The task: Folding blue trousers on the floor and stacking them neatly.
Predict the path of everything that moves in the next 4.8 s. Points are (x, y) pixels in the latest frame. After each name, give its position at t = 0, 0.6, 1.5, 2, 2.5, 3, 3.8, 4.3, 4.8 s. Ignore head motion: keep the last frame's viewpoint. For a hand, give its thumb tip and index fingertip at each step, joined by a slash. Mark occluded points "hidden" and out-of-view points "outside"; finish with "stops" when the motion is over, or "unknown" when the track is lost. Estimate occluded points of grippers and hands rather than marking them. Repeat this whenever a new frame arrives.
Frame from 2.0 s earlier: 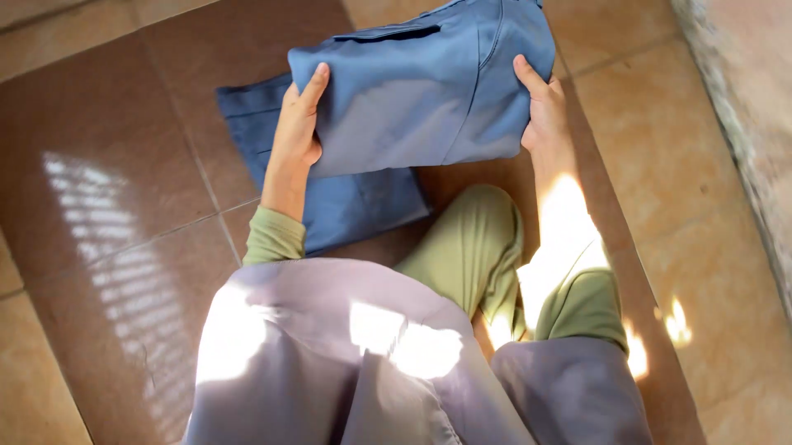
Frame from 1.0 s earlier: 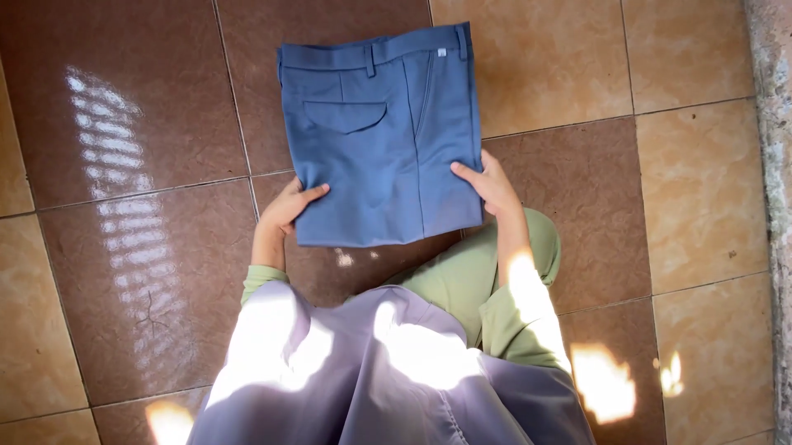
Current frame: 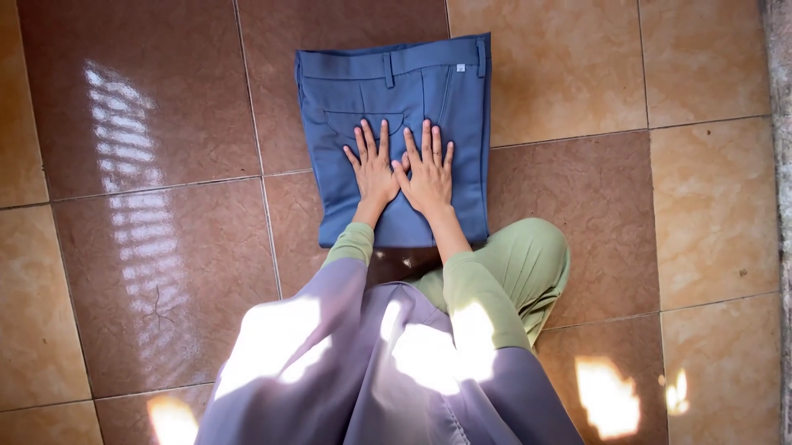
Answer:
left hand: (406, 155)/(383, 122) (463, 151)/(462, 117) (673, 307)/(683, 277) (650, 429)/(657, 404) outside outside outside outside outside
right hand: (393, 162)/(405, 128) (469, 173)/(483, 142) (681, 333)/(698, 328) outside outside outside outside outside outside

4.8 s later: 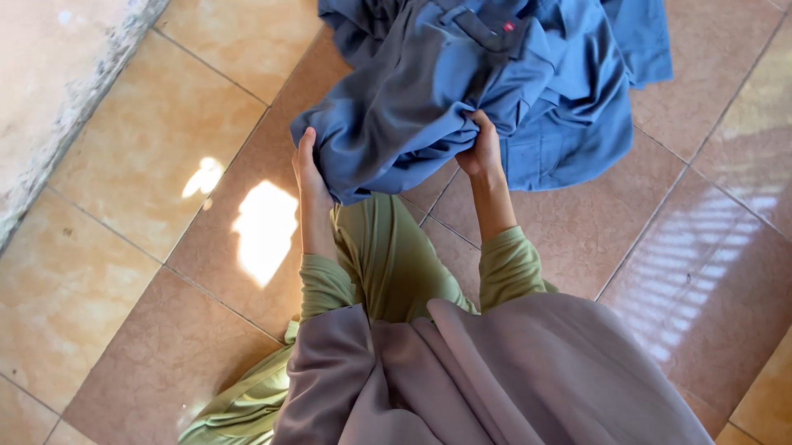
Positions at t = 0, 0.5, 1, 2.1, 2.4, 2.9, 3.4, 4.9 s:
blue trousers: (415, 105) (254, 163) (192, 267) (185, 297) (193, 296) (192, 315) (171, 343) outside
left hand: (313, 125)/(319, 125) (190, 229)/(200, 235) (214, 329)/(200, 336) (182, 311)/(135, 343) (201, 281)/(173, 290) (284, 278)/(260, 277) (194, 316)/(175, 315) (165, 433)/(130, 421)
right hand: (464, 111)/(468, 120) (296, 149)/(292, 137) (262, 238)/(264, 218) (295, 274)/(271, 276) (298, 293)/(275, 290) (223, 301)/(213, 258) (245, 302)/(222, 294) (202, 380)/(157, 407)

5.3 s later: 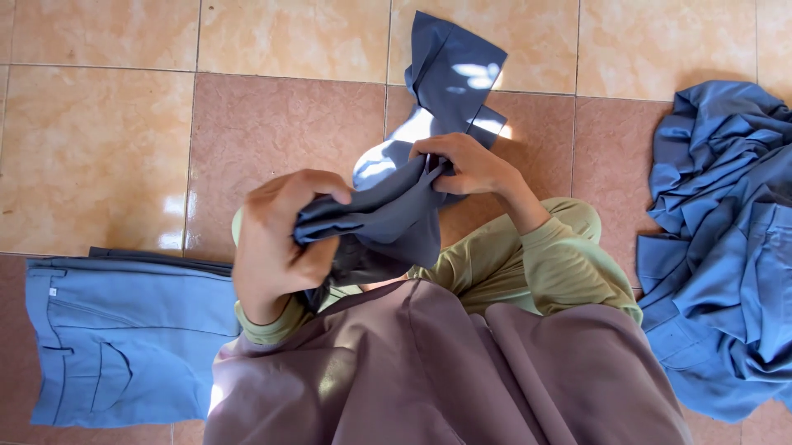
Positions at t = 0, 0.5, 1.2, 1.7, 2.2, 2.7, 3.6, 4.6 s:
blue trousers: (396, 198) (349, 165) (367, 54) (378, 92) (344, 95) (331, 109) (312, 122) (322, 125)
left hand: (321, 231)/(348, 204) (180, 153)/(187, 116) (142, 105)/(142, 82) (355, 169)/(346, 127) (259, 156)/(251, 136) (347, 141)/(343, 125) (242, 156)/(253, 163) (405, 148)/(388, 121)
right hand: (438, 184)/(410, 166) (450, 127)/(438, 121) (449, 128)/(449, 127) (465, 166)/(472, 150) (509, 158)/(528, 123) (503, 151)/(527, 128) (526, 109)/(527, 110) (478, 152)/(492, 126)

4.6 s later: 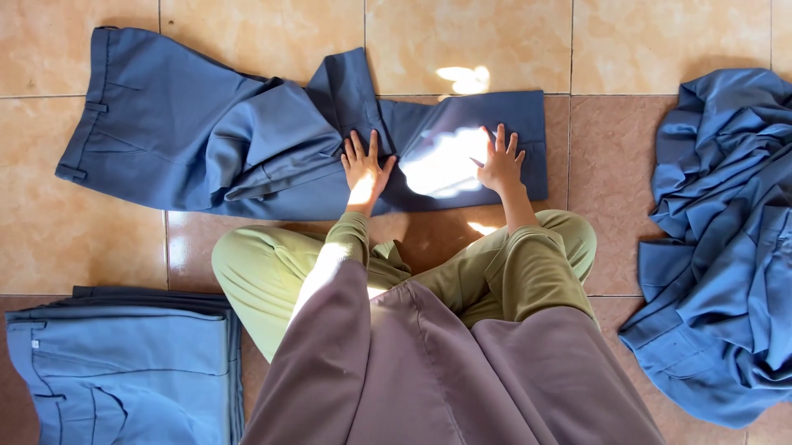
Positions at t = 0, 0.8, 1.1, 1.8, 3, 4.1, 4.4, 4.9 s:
blue trousers: (303, 142) (308, 138) (309, 137) (311, 137) (311, 133) (283, 126) (290, 127) (351, 137)
left hand: (393, 160)/(373, 132) (413, 201)/(430, 181) (451, 201)/(448, 169) (360, 193)/(331, 165) (428, 169)/(419, 162) (325, 150)/(306, 142) (341, 168)/(316, 155) (398, 178)/(380, 154)
right hand: (471, 160)/(484, 130) (467, 125)/(446, 140) (492, 139)/(499, 141) (532, 136)/(538, 138) (472, 138)/(478, 122) (449, 157)/(458, 151) (456, 155)/(462, 143) (514, 148)/(524, 148)

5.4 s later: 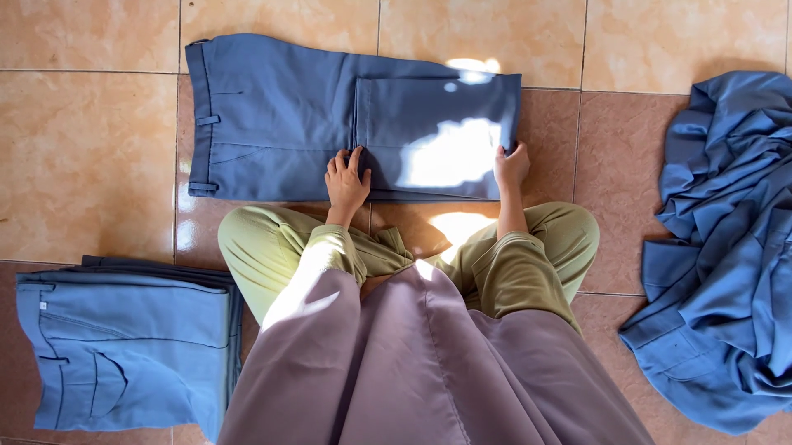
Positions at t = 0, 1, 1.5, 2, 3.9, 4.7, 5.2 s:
blue trousers: (353, 126) (448, 131) (401, 130) (392, 128) (446, 94) (421, 143) (421, 144)
left hand: (368, 172)/(359, 148) (472, 196)/(466, 174) (447, 154)/(432, 154) (351, 123)/(347, 110) (350, 151)/(347, 157) (408, 161)/(389, 126) (404, 167)/(388, 139)
right hand: (500, 146)/(516, 142) (597, 137)/(586, 119) (435, 171)/(433, 151) (471, 141)/(474, 131) (448, 171)/(458, 139) (402, 214)/(411, 206) (443, 165)/(461, 146)

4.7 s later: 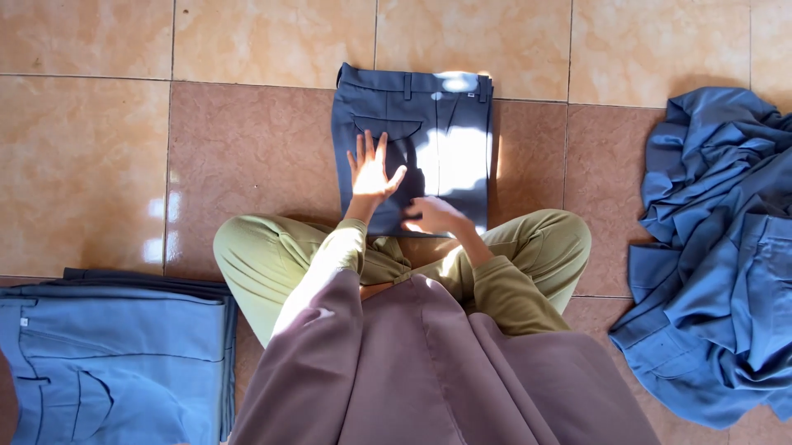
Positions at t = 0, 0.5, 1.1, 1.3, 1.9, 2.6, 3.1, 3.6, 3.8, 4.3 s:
blue trousers: (415, 151) (415, 153) (415, 153) (415, 153) (414, 152) (412, 149) (272, 133) (38, 363) (36, 399) (151, 351)
left hand: (402, 169)/(383, 134) (398, 175)/(382, 147) (398, 156)/(381, 130) (411, 169)/(397, 142) (325, 162)/(303, 163) (364, 142)/(359, 136) (204, 171)/(196, 157) outside outside (167, 398)/(169, 425)
right hand: (397, 222)/(405, 213) (435, 173)/(452, 154) (413, 169)/(427, 141) (431, 182)/(440, 166) (482, 154)/(494, 153) (462, 128)/(475, 124) (337, 84)/(343, 73) (59, 265)/(83, 245) (46, 303)/(63, 283) (199, 275)/(181, 247)

